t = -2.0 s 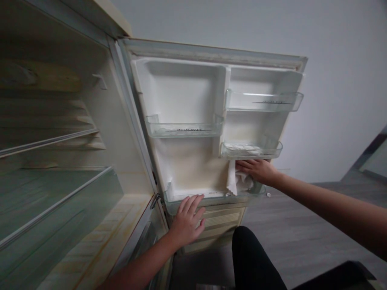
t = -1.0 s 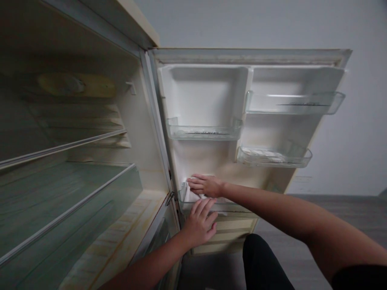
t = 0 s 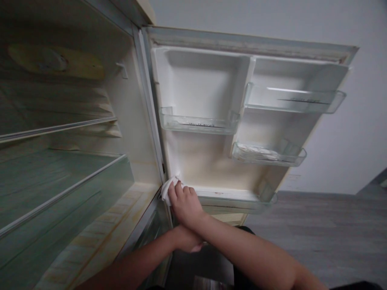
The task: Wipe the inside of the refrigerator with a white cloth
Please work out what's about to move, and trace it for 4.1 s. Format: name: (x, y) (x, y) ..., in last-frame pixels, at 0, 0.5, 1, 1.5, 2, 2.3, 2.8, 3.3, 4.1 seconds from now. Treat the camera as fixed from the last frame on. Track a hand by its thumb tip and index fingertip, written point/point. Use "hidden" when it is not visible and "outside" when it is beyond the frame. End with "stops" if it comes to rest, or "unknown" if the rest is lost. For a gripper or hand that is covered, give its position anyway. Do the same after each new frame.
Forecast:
white cloth: (168, 189) (200, 196) (258, 195) (248, 220) (256, 208) (240, 210) (182, 208) (269, 212) (180, 194)
left hand: (203, 246)/(213, 238) (200, 243)/(214, 237) (200, 234)/(211, 227) (198, 236)/(210, 231) (198, 238)/(209, 232) (198, 239)/(207, 234) (189, 244)/(196, 233) (186, 258)/(185, 244) (184, 261)/(188, 242)
right hand: (171, 201)/(170, 183) (207, 204)/(203, 192) (260, 203)/(258, 196) (253, 230)/(251, 216) (268, 202)/(259, 199) (249, 202)/(240, 199) (197, 204)/(187, 199) (275, 209)/(268, 203) (184, 203)/(188, 196)

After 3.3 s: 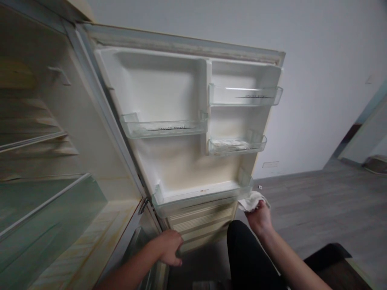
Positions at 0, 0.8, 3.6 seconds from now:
white cloth: (252, 201) (163, 204) (184, 190)
right hand: (257, 197)/(250, 193) (167, 213)/(172, 204) (192, 191)/(187, 190)

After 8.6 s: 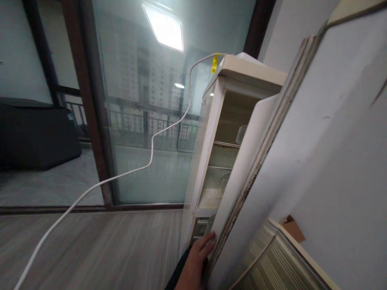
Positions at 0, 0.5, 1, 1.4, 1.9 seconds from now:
white cloth: hidden hidden hidden (236, 277) (226, 275)
white refrigerator door with clear shelves: (269, 169) (265, 154) (262, 152) stops
left hand: outside/(211, 245) (198, 222)/(192, 205) (205, 214)/(189, 197) (234, 266)/(233, 262) (221, 270)/(224, 258)

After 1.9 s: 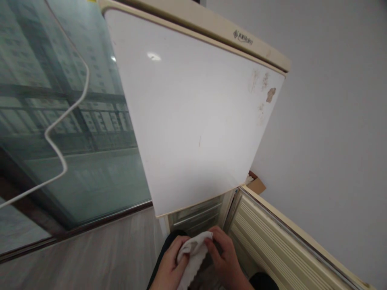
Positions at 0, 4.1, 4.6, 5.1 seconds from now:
white cloth: (195, 256) (225, 252) (237, 252) (238, 249)
left hand: (190, 253)/(193, 240) (194, 270)/(195, 275) (196, 213)/(195, 211) (193, 207)/(196, 206)
right hand: (206, 240)/(206, 249) (231, 248)/(233, 248) (246, 247)/(244, 247) (245, 246)/(243, 243)

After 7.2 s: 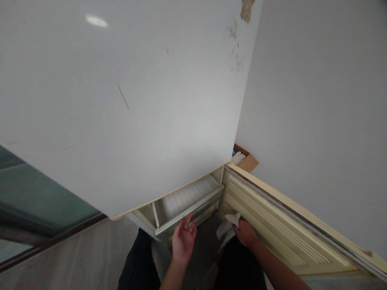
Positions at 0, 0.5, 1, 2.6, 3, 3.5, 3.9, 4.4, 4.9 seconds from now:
white cloth: (227, 228) (227, 226) (227, 227) (223, 225) (224, 223) (224, 224) (224, 223) (226, 224) (218, 227)
left hand: (183, 221)/(185, 218) (181, 222)/(185, 218) (180, 222)/(185, 216) (179, 221)/(185, 216) (187, 228)/(187, 225) (191, 233)/(192, 229) (201, 238)/(200, 230) (177, 231)/(176, 233) (183, 236)/(180, 234)
right hand: (233, 225)/(234, 227) (233, 225)/(234, 226) (233, 225)/(233, 226) (229, 224)/(230, 225) (229, 224)/(229, 224) (230, 224)/(230, 225) (229, 223)/(229, 224) (231, 224)/(232, 225) (222, 224)/(222, 225)

